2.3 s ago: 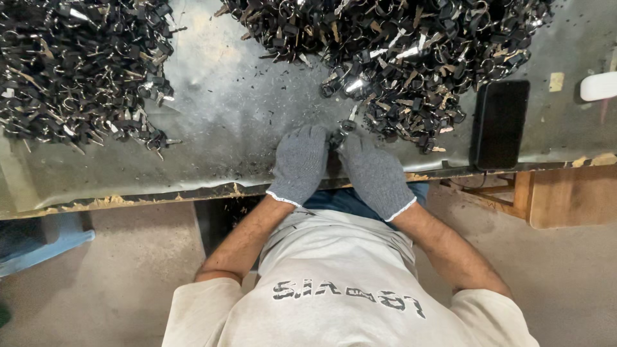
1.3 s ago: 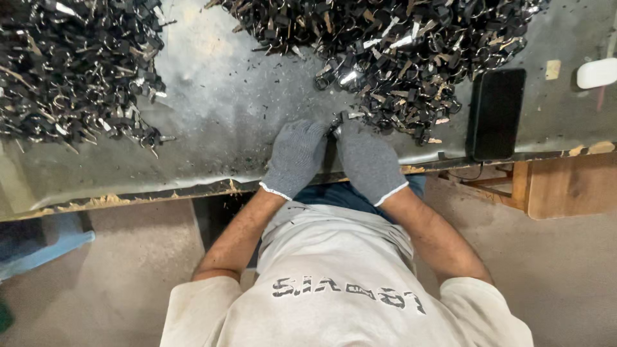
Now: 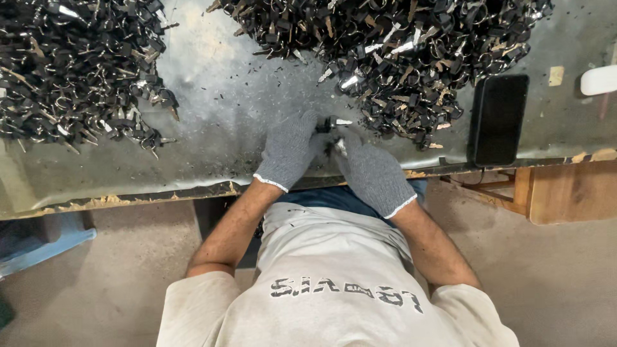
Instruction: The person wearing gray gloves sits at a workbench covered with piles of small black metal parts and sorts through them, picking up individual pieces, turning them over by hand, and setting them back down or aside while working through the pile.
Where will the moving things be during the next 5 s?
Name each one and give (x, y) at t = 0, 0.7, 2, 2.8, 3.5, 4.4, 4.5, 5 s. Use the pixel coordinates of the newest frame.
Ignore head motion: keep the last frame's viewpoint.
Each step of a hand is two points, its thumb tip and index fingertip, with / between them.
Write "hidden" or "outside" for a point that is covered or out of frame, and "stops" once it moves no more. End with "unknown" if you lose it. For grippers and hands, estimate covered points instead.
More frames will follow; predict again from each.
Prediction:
black-headed keys on a ring: (328, 124) (334, 124) (334, 121) (337, 134) (336, 134) (329, 133) (333, 125) (334, 130)
small metal trimming blade: (340, 146) hidden hidden hidden hidden (338, 157) (326, 165) (331, 158)
left hand: (330, 136)/(318, 123) (325, 142)/(329, 128) (321, 144)/(327, 125) (326, 155)/(324, 153) (327, 155)/(321, 153) (314, 130)/(310, 126) (334, 131)/(333, 110) (325, 146)/(324, 138)
right hand: (339, 156)/(349, 132) (344, 149)/(345, 138) (340, 146)/(348, 141) (342, 153)/(356, 154) (348, 155)/(355, 147) (342, 168)/(354, 151) (329, 177)/(340, 165) (344, 146)/(354, 142)

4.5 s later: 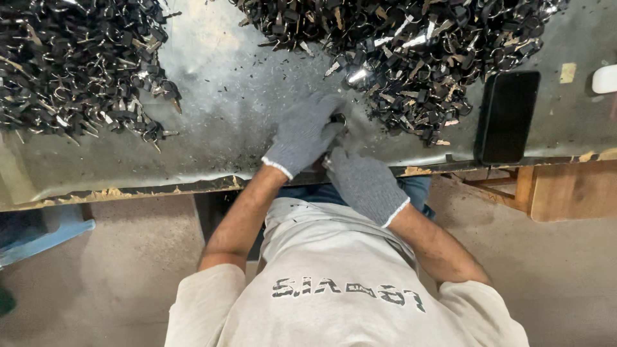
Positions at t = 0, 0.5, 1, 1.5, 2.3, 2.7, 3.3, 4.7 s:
black-headed keys on a ring: (337, 120) (338, 125) (343, 118) (335, 123) (235, 119) (176, 116) stops
black-headed keys on a ring: hidden (341, 64) (341, 64) (341, 64) (341, 64) (337, 90) (331, 124) (334, 115)
small metal trimming blade: (329, 160) (334, 152) (339, 145) (345, 137) (353, 140) (345, 146) (338, 126) (343, 122)
left hand: (338, 126)/(338, 104) (329, 141)/(328, 132) (325, 141)/(337, 123) (329, 141)/(321, 137) (291, 133)/(288, 129) (342, 107)/(345, 87) (324, 134)/(324, 126) (325, 134)/(327, 124)
right hand: (332, 172)/(343, 160) (348, 141)/(358, 137) (351, 141)/(356, 132) (352, 152)/(363, 140) (353, 151)/(365, 130) (351, 162)/(360, 144) (334, 141)/(343, 131) (336, 140)/(347, 130)

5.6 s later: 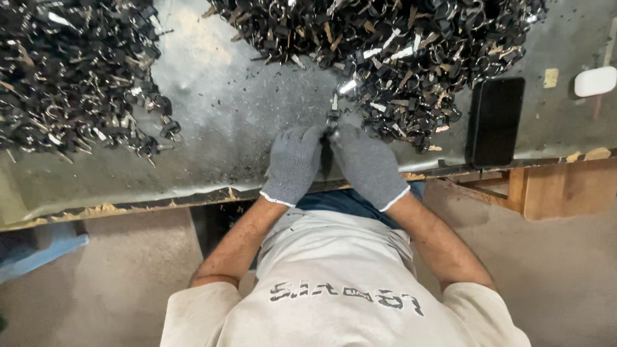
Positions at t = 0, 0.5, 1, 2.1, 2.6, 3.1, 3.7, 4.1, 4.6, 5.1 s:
black-headed keys on a ring: (333, 118) (331, 131) (328, 134) (329, 139) (330, 129) (331, 130) (328, 131) (326, 133) (335, 142) (290, 129)
small metal trimming blade: (335, 135) (339, 140) (328, 145) (348, 152) (339, 147) (342, 144) (339, 143) (341, 134) (335, 151) (347, 144)
left hand: (318, 144)/(316, 126) (316, 148)/(311, 138) (319, 150)/(315, 143) (324, 150)/(318, 129) (321, 149)/(319, 138) (321, 152)/(322, 140) (319, 149)/(318, 118) (321, 152)/(322, 128) (324, 158)/(318, 156) (303, 146)/(298, 152)
right hand: (337, 144)/(346, 133) (343, 153)/(352, 144) (340, 148)/(346, 143) (347, 168)/(358, 151) (341, 163)/(353, 145) (344, 152)/(353, 138) (342, 154)/(349, 132) (333, 150)/(343, 144) (344, 156)/(352, 139) (344, 154)/(353, 137)

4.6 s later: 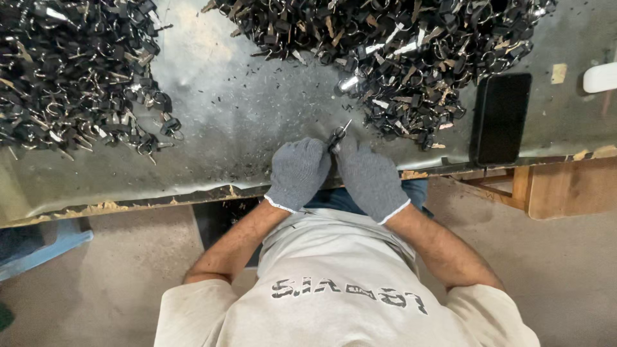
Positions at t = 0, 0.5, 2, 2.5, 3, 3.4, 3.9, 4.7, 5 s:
black-headed keys on a ring: (336, 139) (291, 125) (178, 113) stops
small metal trimming blade: (336, 148) (349, 141) (339, 140) (340, 136) (342, 133) (344, 130) (341, 127) (337, 128) (342, 148)
left hand: (326, 155)/(320, 154) (304, 143)/(299, 149) (321, 141)/(316, 120) (320, 146)/(322, 132) (322, 148)/(325, 132) (322, 139)/(326, 120) (321, 141)/(322, 121) (326, 142)/(319, 142) (314, 139)/(313, 122)
right hand: (346, 153)/(354, 136) (346, 151)/(355, 133) (339, 155)/(349, 135) (341, 151)/(350, 131) (348, 137)/(355, 134) (341, 143)/(352, 132) (341, 141)/(351, 122) (337, 143)/(347, 128) (340, 159)/(352, 141)

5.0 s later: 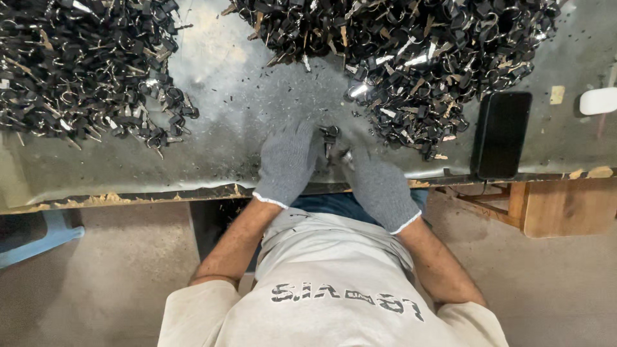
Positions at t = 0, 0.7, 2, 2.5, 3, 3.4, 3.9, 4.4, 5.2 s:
black-headed keys on a ring: (330, 136) (335, 124) (338, 127) (337, 126) (336, 127) (340, 141) (338, 133) (316, 129) (195, 121)
small metal trimming blade: (346, 156) hidden (346, 136) (343, 138) (348, 135) (347, 140) (346, 147) (343, 144) (344, 149)
left hand: (320, 144)/(319, 128) (326, 146)/(328, 132) (329, 146)/(330, 134) (326, 145)/(326, 126) (323, 144)/(325, 123) (328, 154)/(321, 151) (329, 155)/(321, 156) (315, 145)/(307, 147) (328, 134)/(332, 119)
right hand: (344, 166)/(356, 150) (349, 151)/(353, 131) (340, 151)/(344, 145) (342, 154)/(353, 142) (340, 148)/(346, 141) (350, 163)/(356, 141) (345, 160)/(353, 140) (342, 158)/(350, 139) (344, 164)/(356, 141)

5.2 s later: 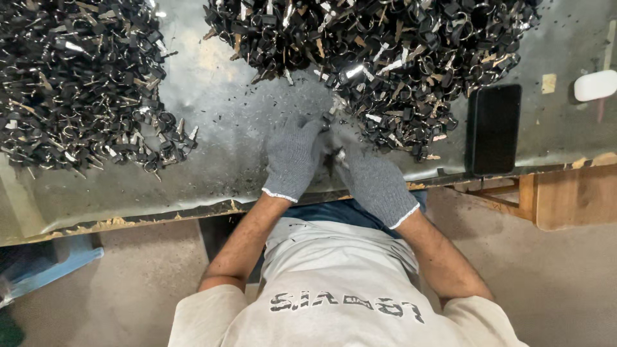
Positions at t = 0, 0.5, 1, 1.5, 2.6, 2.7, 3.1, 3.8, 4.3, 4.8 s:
black-headed keys on a ring: (325, 125) (331, 145) (340, 138) (336, 133) (330, 143) (327, 143) (334, 139) (328, 138) stops
small metal trimming blade: (340, 155) (340, 154) (346, 144) hidden (339, 144) (349, 148) (338, 151) (337, 151) hidden hidden
left hand: (321, 142)/(323, 127) (323, 151)/(319, 136) (322, 154)/(322, 144) (319, 159)/(326, 136) (328, 163)/(316, 163) (329, 169)/(320, 164) (327, 144)/(332, 128) (320, 153)/(321, 139) (319, 154)/(321, 131) (316, 154)/(319, 139)
right hand: (342, 169)/(352, 146) (340, 167)/(350, 156) (340, 158)/(351, 146) (342, 159)/(347, 150) (337, 159)/(348, 147) (343, 160)/(355, 144) (342, 163)/(356, 153) (336, 163)/(346, 145) (343, 152)/(348, 144) (344, 154)/(347, 140)

